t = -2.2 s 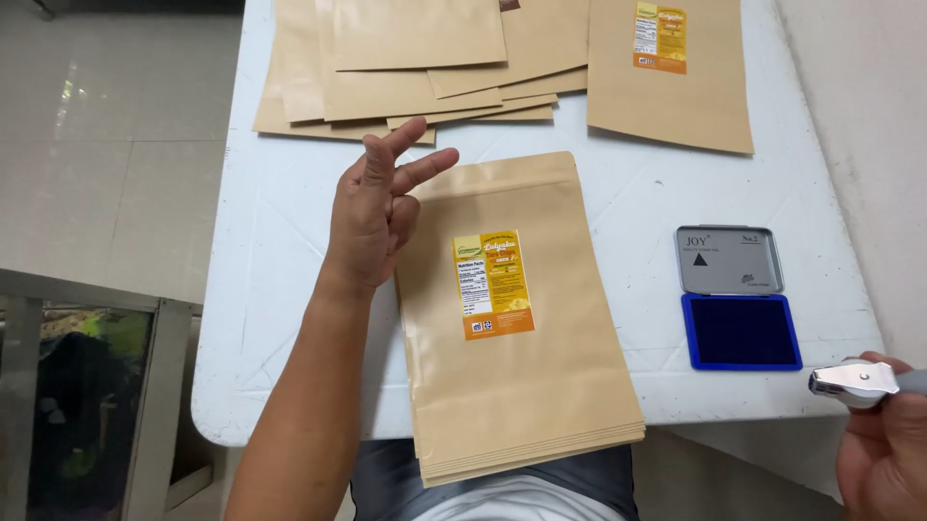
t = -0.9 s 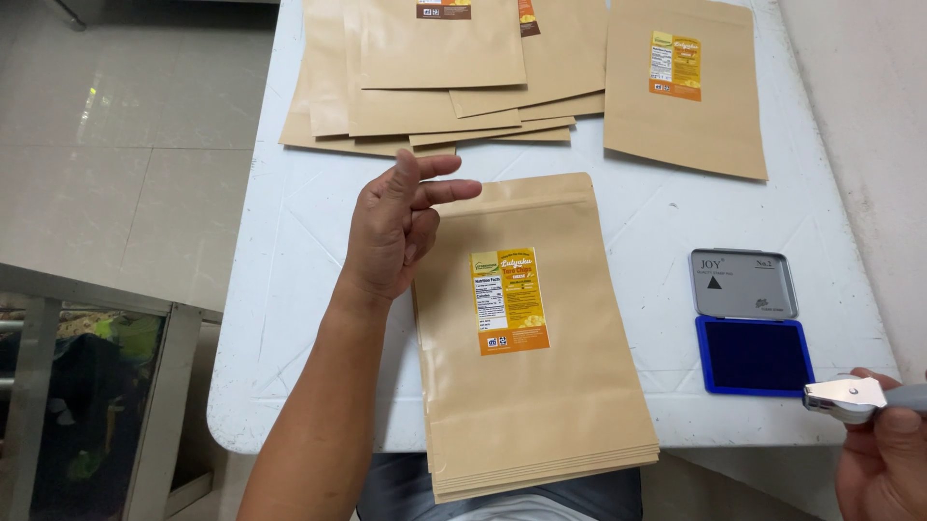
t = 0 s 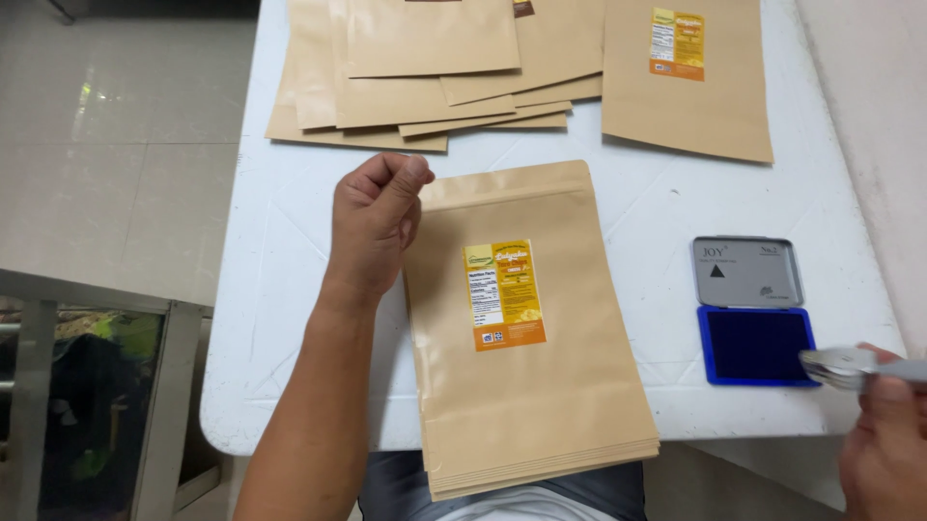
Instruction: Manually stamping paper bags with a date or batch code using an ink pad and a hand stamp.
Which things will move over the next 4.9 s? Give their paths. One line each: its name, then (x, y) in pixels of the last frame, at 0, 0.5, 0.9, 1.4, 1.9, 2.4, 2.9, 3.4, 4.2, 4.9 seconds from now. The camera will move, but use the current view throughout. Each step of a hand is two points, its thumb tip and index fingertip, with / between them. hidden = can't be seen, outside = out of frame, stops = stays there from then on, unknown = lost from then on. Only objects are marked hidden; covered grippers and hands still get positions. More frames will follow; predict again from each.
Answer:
grey hand stamp with red cap: (860, 369) (799, 343) (787, 332) (512, 317) (494, 319) (493, 319) (489, 323) (484, 326) (705, 424) (730, 452)
left hand: (422, 161)/(422, 187) (434, 170)/(433, 195) (539, 471)/(513, 367) (539, 482)/(509, 380) (524, 483)/(506, 382) (523, 481)/(506, 383) (522, 481)/(507, 383) (524, 482)/(510, 390) (546, 484)/(523, 392) (560, 480)/(532, 393)
right hand: (892, 370)/(868, 350) (800, 350)/(831, 324) (788, 335)/(826, 304) (524, 327)/(517, 291) (507, 322)/(496, 297) (506, 323)/(494, 299) (502, 324)/(487, 300) (503, 327)/(482, 304) (724, 427)/(716, 378) (760, 459)/(737, 393)

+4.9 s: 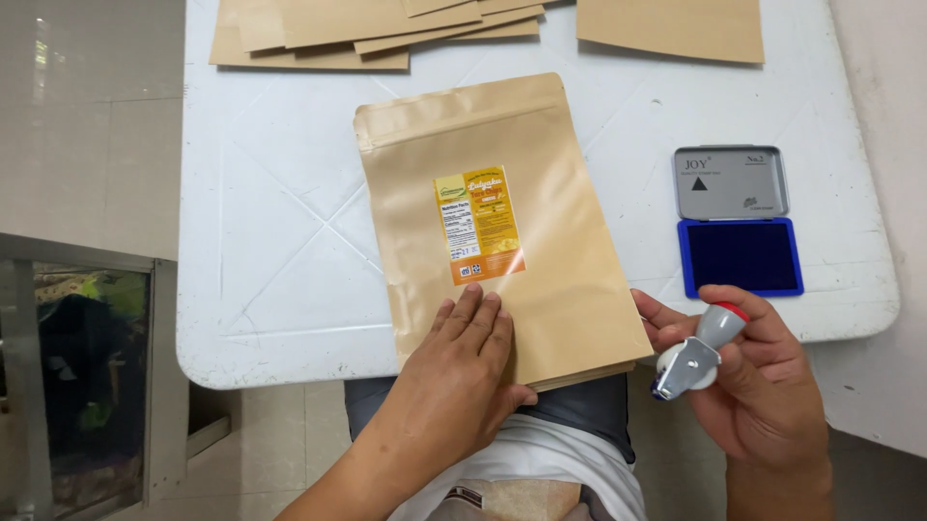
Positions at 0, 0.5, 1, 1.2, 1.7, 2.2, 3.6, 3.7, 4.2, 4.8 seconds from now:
grey hand stamp with red cap: (698, 352) (718, 331) (701, 308) (696, 311) (711, 303) (713, 303) (782, 234) (769, 226) (528, 241) (467, 227)
kraft pouch with yellow label: (495, 236) (499, 228) (440, 56) outside outside outside outside stops
left hand: (536, 395)/(507, 314) (492, 369)/(507, 343) (322, 141)/(338, 123) outside outside (592, 17)/outside (519, 391)/(508, 330) stops
right hand: (727, 354)/(708, 294) (743, 332)/(728, 277) (726, 304)/(703, 259) (724, 307)/(697, 258) (725, 314)/(700, 265) (729, 313)/(704, 263) (783, 245)/(817, 203) (770, 241)/(811, 193) (538, 252)/(535, 209) (481, 232)/(463, 199)

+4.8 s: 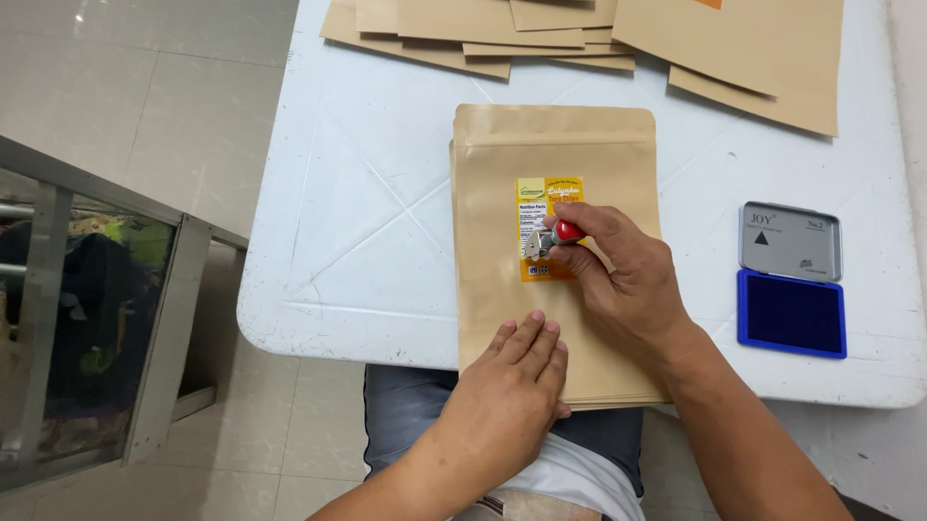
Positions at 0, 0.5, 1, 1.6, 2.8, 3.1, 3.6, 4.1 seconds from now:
grey hand stamp with red cap: (553, 239) (545, 239) (535, 247) (706, 303) (809, 403) (866, 405) (891, 391) (870, 295)
kraft pouch with yellow label: (559, 249) (559, 249) (559, 249) (559, 249) (557, 154) (648, 71) outside (716, 47)
left hand: (568, 402)/(563, 345) (568, 404)/(563, 345) (572, 415)/(561, 344) (570, 405)/(560, 343) (428, 280)/(418, 299) outside (704, 108)/(708, 77) (620, 355)/(613, 336)
right hand: (563, 246)/(559, 212) (553, 248)/(550, 215) (545, 252)/(537, 224) (725, 306)/(732, 265) (846, 409)/(827, 348) (906, 417)/(891, 362) (908, 404)/(923, 369) (865, 308)/(906, 277)

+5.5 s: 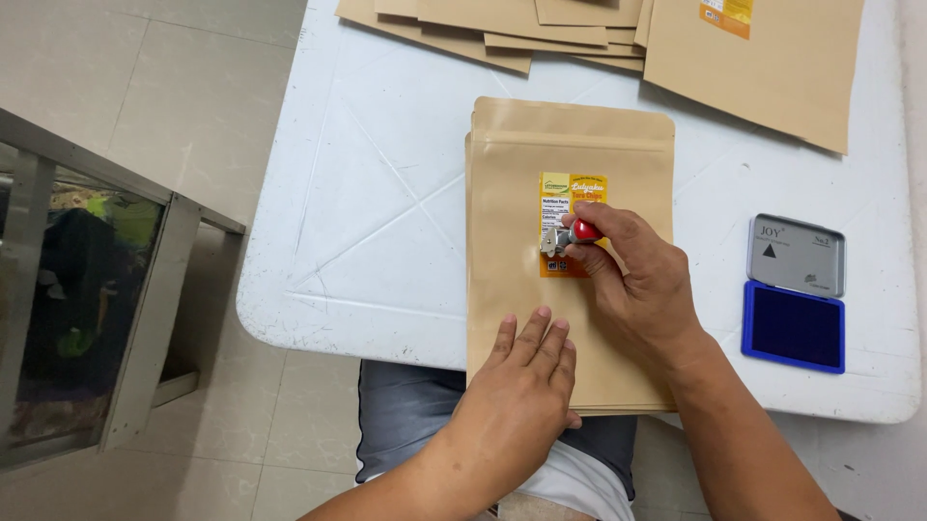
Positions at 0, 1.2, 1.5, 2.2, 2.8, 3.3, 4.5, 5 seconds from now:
grey hand stamp with red cap: (569, 236) (749, 341) (723, 396) (771, 394) (899, 397) (901, 344) (571, 240) (566, 240)
kraft pouch with yellow label: (574, 249) (574, 249) (574, 249) (583, 257) outside (706, 55) stops
left hand: (582, 418)/(570, 343) (579, 410)/(568, 349) (582, 411)/(573, 348) (605, 415)/(603, 369) outside (710, 262)/(708, 258) (549, 420)/(541, 346) (552, 422)/(543, 347)
right hand: (579, 246)/(582, 212) (776, 347)/(777, 300) (744, 401)/(739, 350) (797, 396)/(780, 338) (926, 412)/outside (888, 356)/outside (584, 249)/(587, 213) (578, 249)/(579, 216)

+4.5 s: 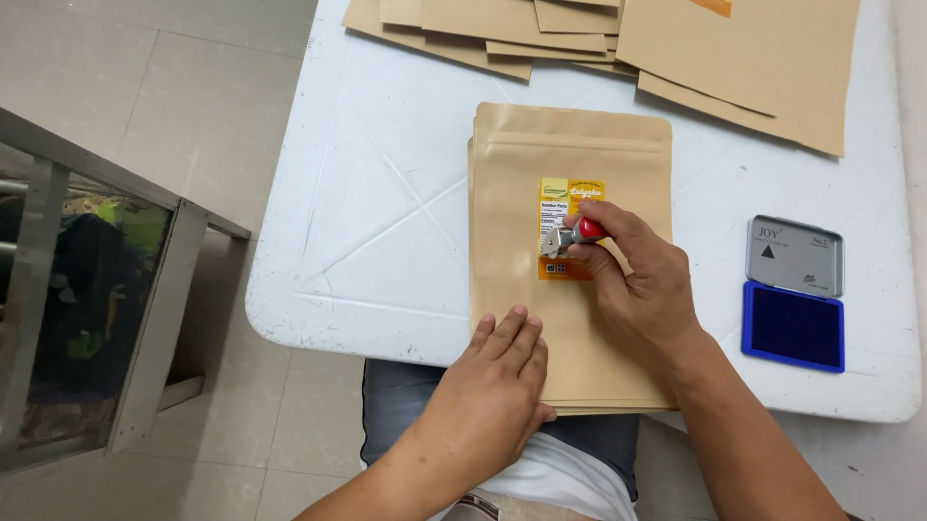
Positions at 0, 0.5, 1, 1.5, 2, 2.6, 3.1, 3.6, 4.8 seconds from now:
grey hand stamp with red cap: (571, 236) (566, 237) (559, 243) (747, 293) (729, 373) (736, 380) (735, 389) (724, 383) (913, 385)
kraft pouch with yellow label: (574, 252) (574, 252) (574, 252) (574, 252) (574, 252) (571, 253) (572, 255) (573, 255) (531, 139)
left hand: (551, 414)/(543, 341) (554, 415)/(544, 342) (564, 419)/(547, 337) (558, 414)/(546, 341) (561, 412)/(548, 341) (615, 408)/(600, 343) (620, 407)/(602, 344) (619, 407)/(602, 343) (494, 221)/(457, 211)
right hand: (584, 245)/(586, 209) (578, 246)/(578, 213) (568, 249)/(569, 218) (768, 300)/(790, 259) (752, 377)/(749, 332) (760, 382)/(755, 339) (759, 395)/(758, 345) (749, 387)/(747, 341) outside

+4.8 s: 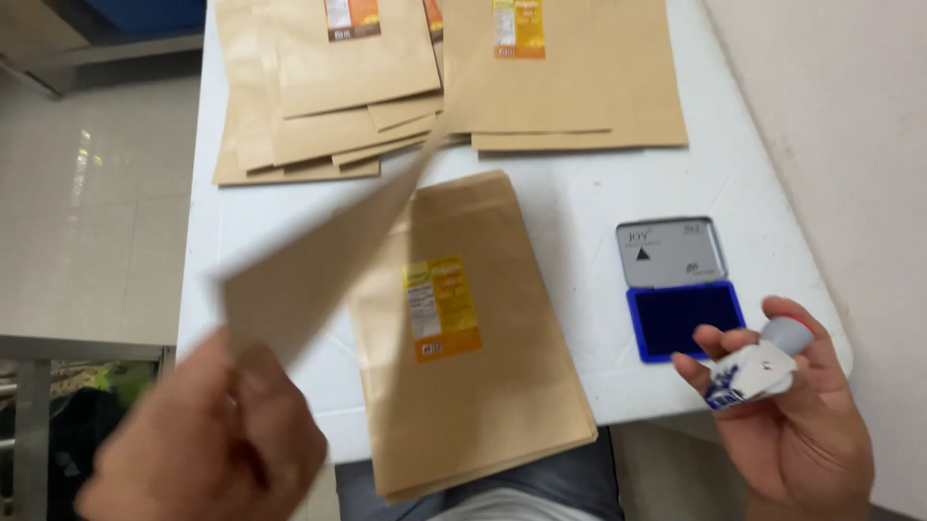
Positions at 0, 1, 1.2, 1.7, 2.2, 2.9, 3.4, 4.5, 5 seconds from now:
grey hand stamp with red cap: (759, 366) (748, 303) (710, 305) (645, 298) (414, 329) (412, 335) (405, 338) (791, 370) (800, 391)
kraft pouch with yellow label: (330, 253) (626, 95) stops
kraft pouch with yellow label: (463, 333) (463, 333) (463, 333) (463, 333) (463, 333) (463, 333) (463, 333) (271, 92) (535, 4)
left hand: (258, 355)/(261, 342) (617, 261)/(590, 255) (512, 383)/(512, 344) (467, 478)/(448, 417) (468, 484)/(444, 417) (470, 484)/(448, 417) (476, 484)/(454, 414) (88, 235)/(118, 286) (507, 67)/(512, 76)
right hand: (787, 367)/(772, 309) (749, 316)/(776, 282) (713, 317)/(730, 285) (649, 304)/(666, 268) (429, 333)/(410, 309) (426, 336)/(406, 313) (419, 339)/(402, 323) (812, 376)/(831, 339) (814, 404)/(824, 368)

